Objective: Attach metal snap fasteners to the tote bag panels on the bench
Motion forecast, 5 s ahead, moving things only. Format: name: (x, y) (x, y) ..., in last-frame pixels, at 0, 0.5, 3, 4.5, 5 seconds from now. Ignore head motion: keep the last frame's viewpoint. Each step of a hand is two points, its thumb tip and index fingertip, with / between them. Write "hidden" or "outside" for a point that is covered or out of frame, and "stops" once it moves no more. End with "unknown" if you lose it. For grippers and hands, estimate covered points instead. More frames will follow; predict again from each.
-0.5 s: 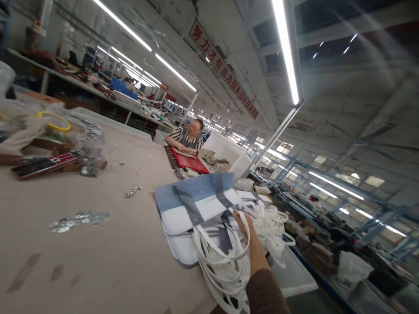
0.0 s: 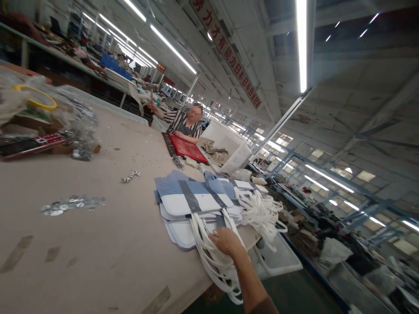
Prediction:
cloth-wrapped hand tool with metal tip: hidden outside hidden (140, 254) (140, 254)
right hand: (214, 233)/(218, 239) (191, 223)/(191, 216) unknown

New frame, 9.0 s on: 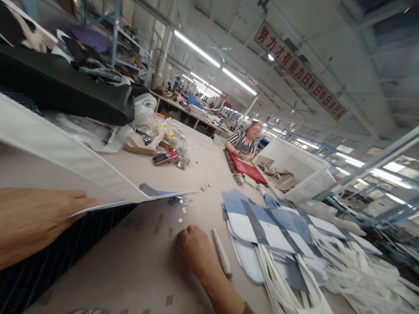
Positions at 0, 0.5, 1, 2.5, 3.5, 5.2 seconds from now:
navy and white tote bag panel: hidden hidden (87, 277) (92, 277) (81, 280) (73, 283)
right hand: (183, 242)/(178, 242) (212, 220)/(207, 226) (170, 242)/(169, 244) (132, 264)/(125, 269) (136, 264)/(125, 261) (134, 266)/(127, 264)

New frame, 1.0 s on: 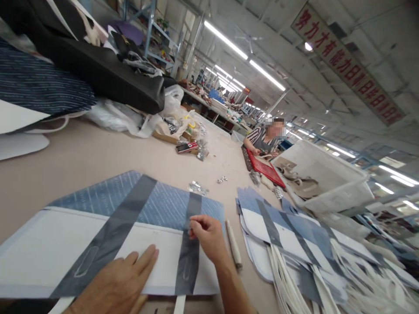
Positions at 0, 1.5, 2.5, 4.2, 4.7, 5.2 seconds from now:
navy and white tote bag panel: (124, 234) (130, 234) (122, 234) (116, 235) (114, 237) (114, 239)
left hand: (132, 293)/(158, 256) (114, 263)/(137, 252) (129, 246)/(152, 238) (130, 252)/(154, 241) unknown
right hand: (190, 221)/(188, 223) (158, 232)/(153, 235) (161, 233)/(153, 228) (159, 234)/(154, 232) (161, 231)/(157, 237) (161, 230)/(157, 231)

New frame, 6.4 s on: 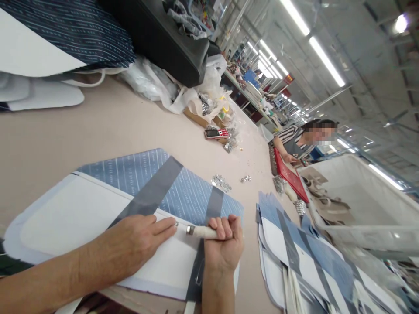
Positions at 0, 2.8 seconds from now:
cloth-wrapped hand tool with metal tip: (211, 233) (194, 210)
left hand: (151, 234)/(173, 232) (154, 239)/(162, 239)
right hand: (239, 215)/(232, 222) (191, 187)/(180, 198)

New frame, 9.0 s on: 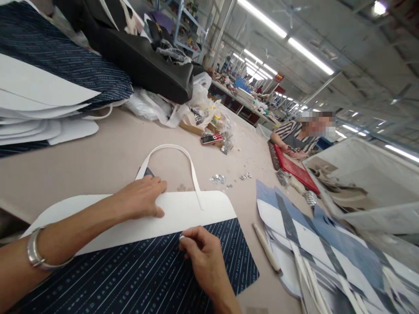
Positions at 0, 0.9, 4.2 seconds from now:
small metal snap fastener: (182, 238) (169, 238) hidden
left hand: (159, 212)/(162, 197) (167, 216)/(168, 218) unknown
right hand: (180, 237)/(178, 243) (174, 237)/(168, 240) (223, 203)/(222, 205)

